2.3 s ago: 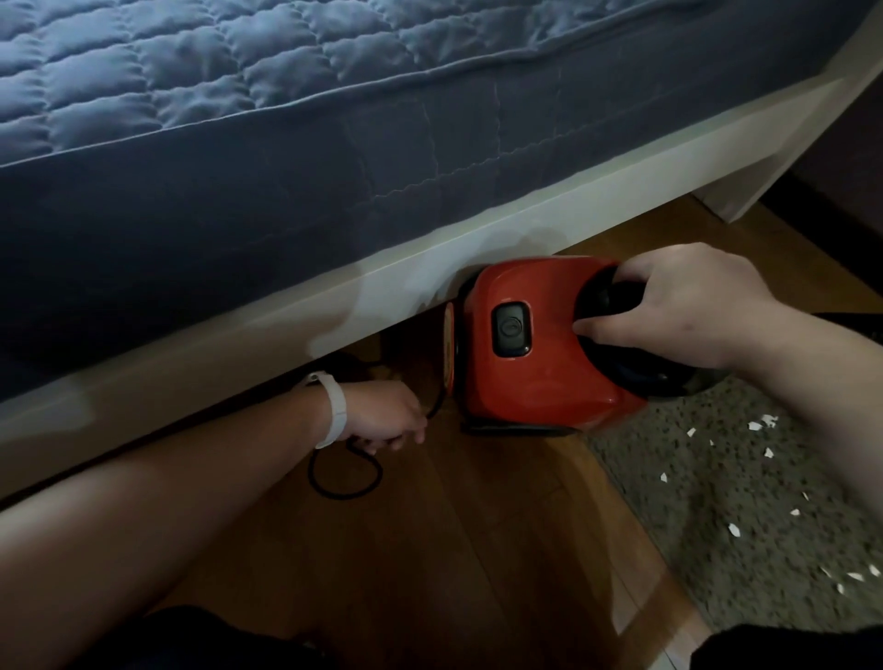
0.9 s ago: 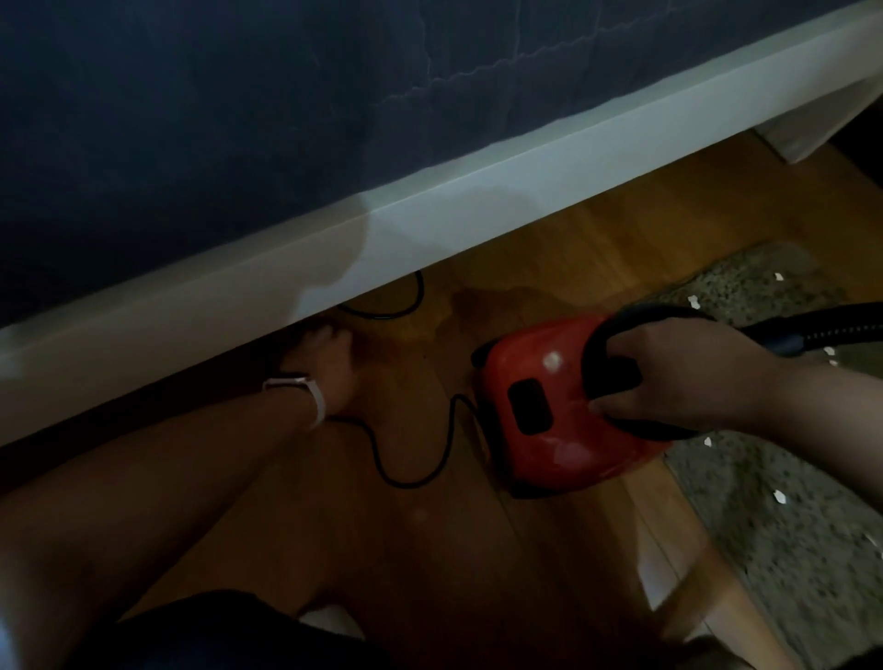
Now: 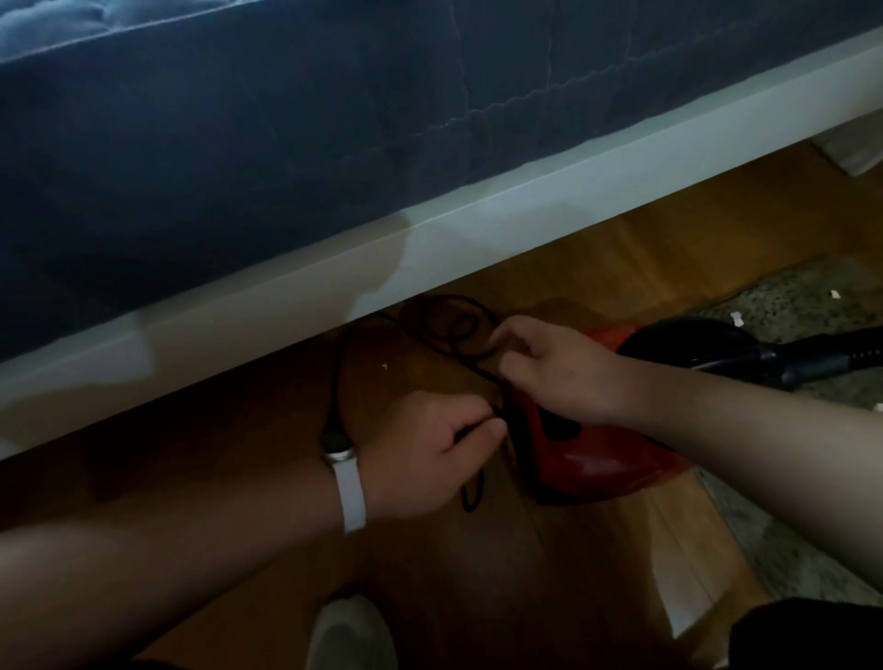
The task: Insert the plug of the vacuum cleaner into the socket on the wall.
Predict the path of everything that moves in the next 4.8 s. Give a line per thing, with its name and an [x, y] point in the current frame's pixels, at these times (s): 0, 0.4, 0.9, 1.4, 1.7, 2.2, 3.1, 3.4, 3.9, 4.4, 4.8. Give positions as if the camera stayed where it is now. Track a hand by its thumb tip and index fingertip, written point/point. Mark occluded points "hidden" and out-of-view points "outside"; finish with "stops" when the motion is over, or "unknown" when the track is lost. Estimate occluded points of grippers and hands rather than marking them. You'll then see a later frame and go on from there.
black power cord with plug: [476, 421] [489, 425] [627, 364] [585, 364] [447, 358] [585, 293] hidden hidden hidden hidden hidden
left hand: [503, 417]/[472, 451] [531, 434]/[505, 421] unknown
right hand: [489, 354]/[484, 338] [541, 373]/[544, 392] [616, 376]/[631, 387] [563, 369]/[585, 377] [562, 359]/[584, 365] [608, 301]/[617, 307] unknown

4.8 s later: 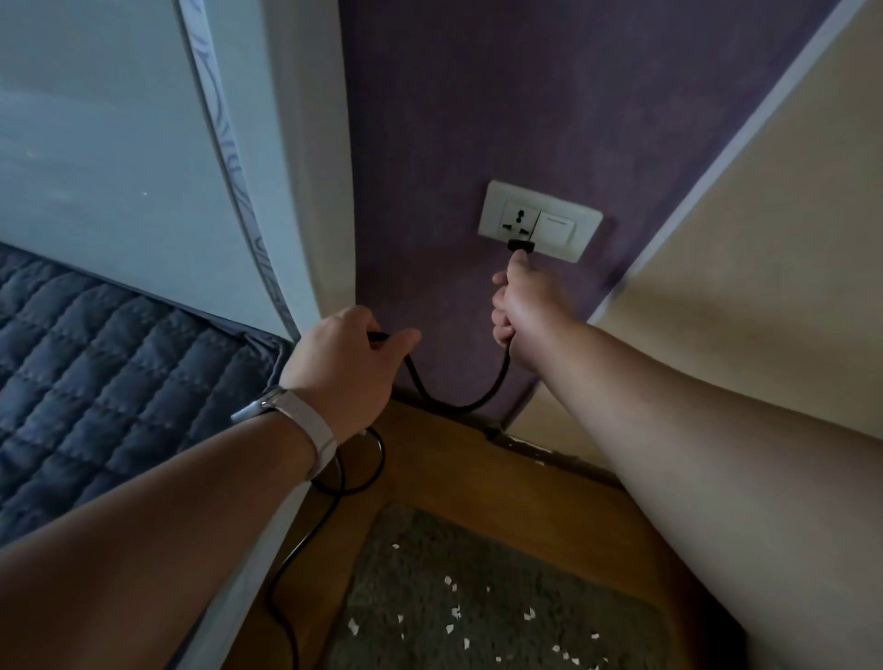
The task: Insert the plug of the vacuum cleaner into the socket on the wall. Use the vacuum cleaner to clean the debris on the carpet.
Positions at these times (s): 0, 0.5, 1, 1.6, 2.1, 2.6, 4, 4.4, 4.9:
black power cord with plug: [520, 249] [513, 238] [510, 229] [411, 620] stops
left hand: [413, 320]/[379, 350] [390, 332]/[362, 364] [401, 364]/[389, 386] [376, 574]/[366, 487] outside outside outside outside outside
right hand: [519, 252]/[496, 283] [500, 244]/[485, 263] [512, 229]/[493, 259] [442, 499]/[453, 441] outside outside outside outside outside

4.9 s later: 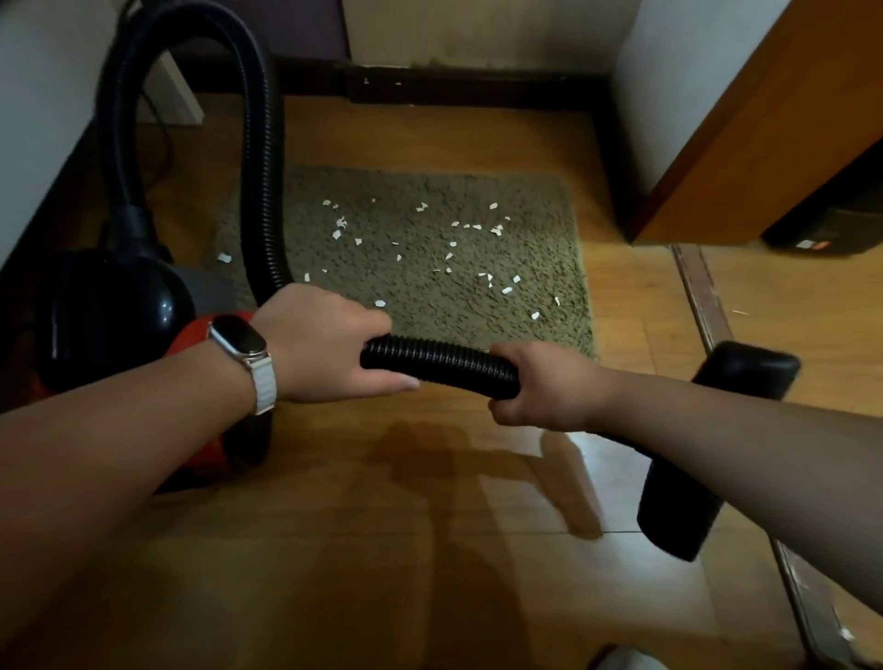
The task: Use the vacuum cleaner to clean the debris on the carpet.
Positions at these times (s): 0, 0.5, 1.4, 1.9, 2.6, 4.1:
black ribbed vacuum hose: [283, 297] [329, 384] [393, 387] [367, 403] [411, 502] [428, 427]
black vacuum floor nozzle: [717, 442] [497, 205] [457, 242] [431, 246] [383, 290] [345, 245]
left hand: [418, 380]/[365, 351] [500, 445]/[469, 440] [394, 412]/[381, 356] [359, 412]/[329, 372] [395, 514]/[364, 469] [373, 263]/[332, 240]
right hand: [489, 409]/[493, 383] [525, 337]/[490, 303] [571, 340]/[553, 296] [580, 333]/[554, 270] [521, 316]/[524, 300] [514, 287]/[527, 276]

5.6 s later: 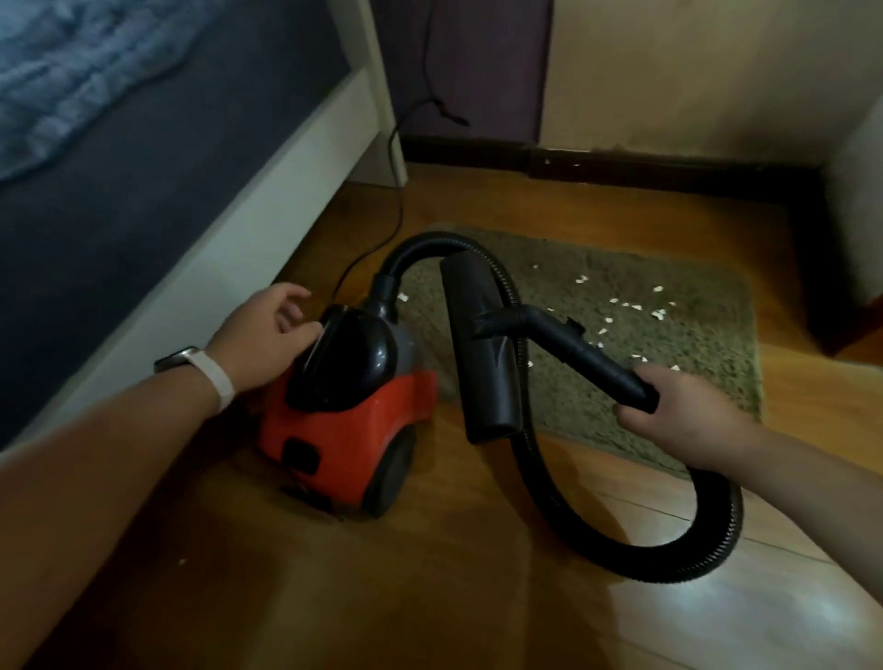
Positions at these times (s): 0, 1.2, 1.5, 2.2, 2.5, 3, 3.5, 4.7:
red canister vacuum cleaner: [348, 403] [348, 403] [348, 403] [354, 355] [352, 393] [340, 389] [327, 397] [327, 397]
black ribbed vacuum hose: [545, 490] [484, 463] [501, 474] [533, 422] [524, 373] [481, 343] [433, 326] [435, 349]
black vacuum floor nozzle: [481, 343] [430, 358] [448, 354] [566, 294] [591, 262] [487, 239] [452, 255] [409, 283]
left hand: [318, 326]/[308, 294] [320, 461]/[305, 338] [321, 444]/[320, 344] [525, 398]/[544, 374] [510, 355]/[517, 323] [481, 353]/[454, 340] [438, 328]/[409, 324] [425, 340]/[409, 330]
right hand: [616, 413]/[629, 404] [543, 415]/[553, 404] [568, 415]/[580, 405] [678, 403]/[697, 399] [709, 362]/[726, 358] [584, 266]/[593, 263] [533, 252]/[540, 249] [477, 294]/[491, 291]

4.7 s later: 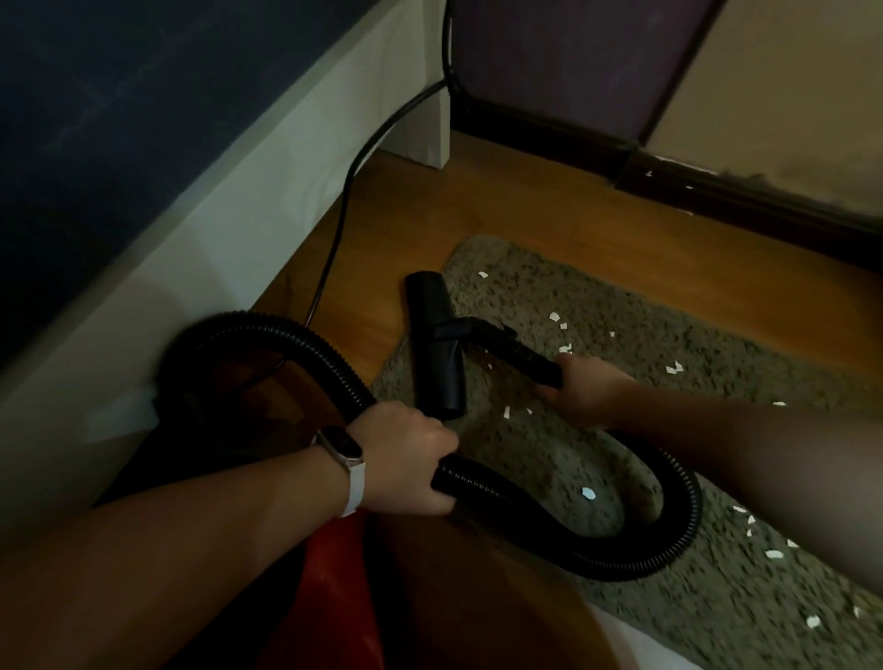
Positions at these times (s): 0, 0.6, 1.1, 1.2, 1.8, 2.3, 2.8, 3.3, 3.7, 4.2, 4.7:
black ribbed vacuum hose: [466, 478] [473, 463] [471, 463] [473, 464] [471, 467] [472, 468] [477, 455] [474, 459] [480, 469] [492, 462] [498, 467]
black vacuum floor nozzle: [436, 343] [465, 354] [461, 359] [441, 367] [470, 360] [439, 370] [509, 370] [503, 374] [498, 417] [590, 365] [515, 408]
left hand: [460, 489]/[436, 465] [477, 477]/[446, 446] [478, 475]/[444, 446] [478, 478]/[443, 448] [477, 483]/[447, 449] [477, 483]/[445, 448] [486, 469]/[454, 440] [485, 475]/[452, 443] [489, 485]/[456, 448] [503, 481]/[468, 447] [512, 484]/[481, 448]
right hand: [535, 384]/[551, 376] [580, 391]/[593, 391] [576, 382]/[590, 371] [559, 378]/[571, 363] [590, 379]/[599, 370] [563, 385]/[573, 373] [637, 403]/[644, 393] [635, 400]/[632, 388] [644, 434]/[642, 418] [729, 419]/[732, 411] [655, 430]/[659, 418]

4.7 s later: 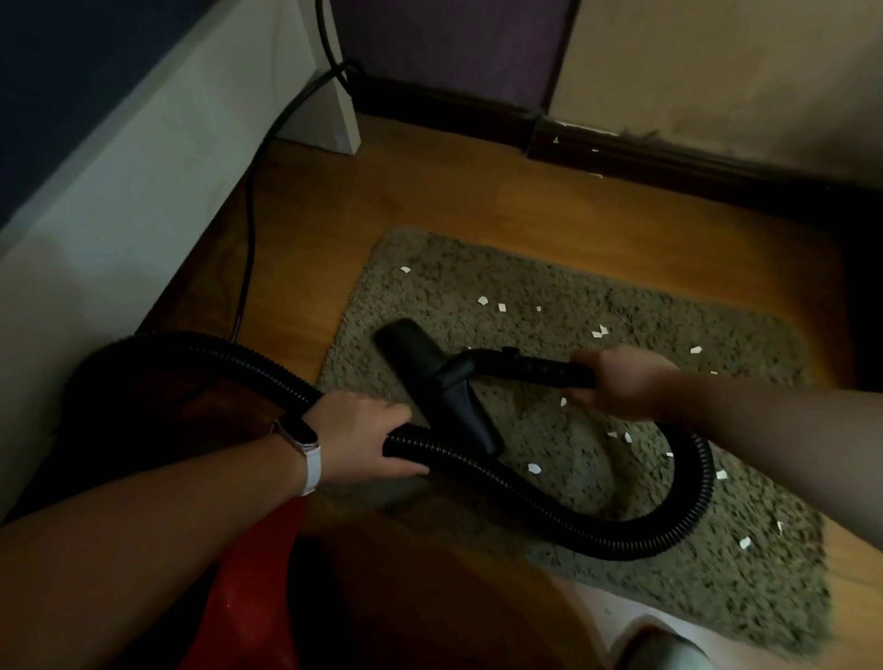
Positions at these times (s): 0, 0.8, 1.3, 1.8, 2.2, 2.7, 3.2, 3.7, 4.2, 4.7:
red canister vacuum cleaner: [221, 580] [200, 487] [187, 521] stops
black ribbed vacuum hose: [421, 446] [452, 419] [461, 417] [457, 426] [465, 420] [465, 438] [466, 441] [462, 443] [459, 445] [444, 439]
black vacuum floor nozzle: [439, 387] [488, 349] [520, 303] [457, 348] [548, 313] [495, 364] [508, 335] [505, 314] [463, 307] [448, 279]
left hand: [428, 461]/[401, 431] [478, 436]/[427, 419] [490, 430]/[436, 419] [480, 441]/[430, 425] [485, 437]/[436, 420] [485, 455]/[440, 434] [486, 458]/[439, 437] [480, 461]/[433, 441] [476, 460]/[432, 440] [464, 450]/[418, 439]
right hand: [568, 389]/[573, 377] [626, 376]/[616, 355] [656, 345]/[647, 324] [595, 348]/[584, 320] [687, 354]/[680, 328] [642, 369]/[627, 333] [650, 358]/[640, 333] [637, 341]/[628, 319] [592, 321]/[587, 298] [573, 299]/[566, 283]

